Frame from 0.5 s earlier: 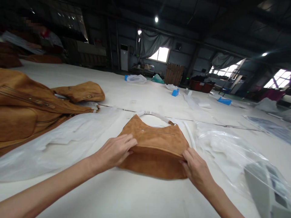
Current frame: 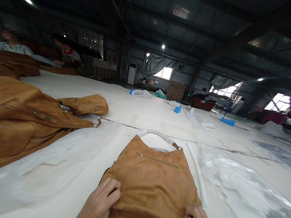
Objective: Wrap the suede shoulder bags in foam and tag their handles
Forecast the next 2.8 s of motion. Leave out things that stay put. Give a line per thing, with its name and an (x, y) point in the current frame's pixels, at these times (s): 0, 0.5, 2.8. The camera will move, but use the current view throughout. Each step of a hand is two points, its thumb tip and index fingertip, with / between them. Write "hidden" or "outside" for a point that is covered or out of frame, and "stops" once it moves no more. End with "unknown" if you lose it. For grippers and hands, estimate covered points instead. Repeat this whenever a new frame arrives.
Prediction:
tan suede shoulder bag: (152, 182) (150, 179) (153, 167)
left hand: (109, 196)/(115, 205) (139, 178)/(140, 175) (157, 189)/(167, 178)

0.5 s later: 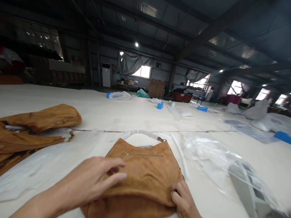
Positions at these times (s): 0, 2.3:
tan suede shoulder bag: (139, 176) (140, 164)
left hand: (123, 176)/(125, 173) (146, 182)/(155, 169)
right hand: (177, 194)/(174, 202) (152, 190)/(154, 168)

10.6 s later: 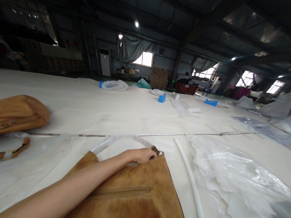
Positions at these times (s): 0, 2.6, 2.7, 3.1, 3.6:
tan suede shoulder bag: (125, 191) hidden outside outside outside
left hand: (154, 169)/(154, 166) (106, 194)/(117, 178) outside outside outside

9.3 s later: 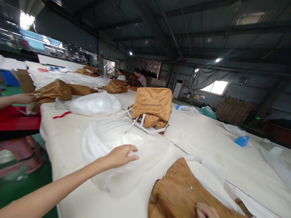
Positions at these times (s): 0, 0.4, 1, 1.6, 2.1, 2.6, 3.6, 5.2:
tan suede shoulder bag: (189, 195) (189, 195) (189, 195) (189, 195) (189, 195) (189, 195) outside hidden
white foam sheet: (136, 159) (135, 158) (136, 151) (130, 177) outside outside outside outside
left hand: (136, 161)/(137, 156) (135, 146)/(132, 151) (129, 136)/(125, 142) (126, 147)/(127, 148) outside outside (178, 201)/(181, 214) unknown

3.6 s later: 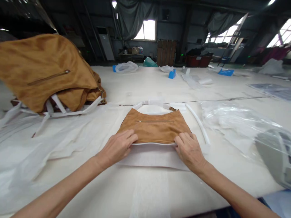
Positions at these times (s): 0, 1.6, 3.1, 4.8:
tan suede shoulder bag: (154, 128) hidden (151, 132) (147, 134)
white foam sheet: (155, 155) (176, 161) (176, 161) hidden
white foam tube: (200, 122) (199, 119) (167, 156) hidden
long white foam strip: (150, 193) (150, 193) (150, 193) (147, 105)
right hand: (177, 142)/(176, 146) (205, 131)/(204, 131) (173, 148)/(169, 135) (157, 111)/(154, 111)

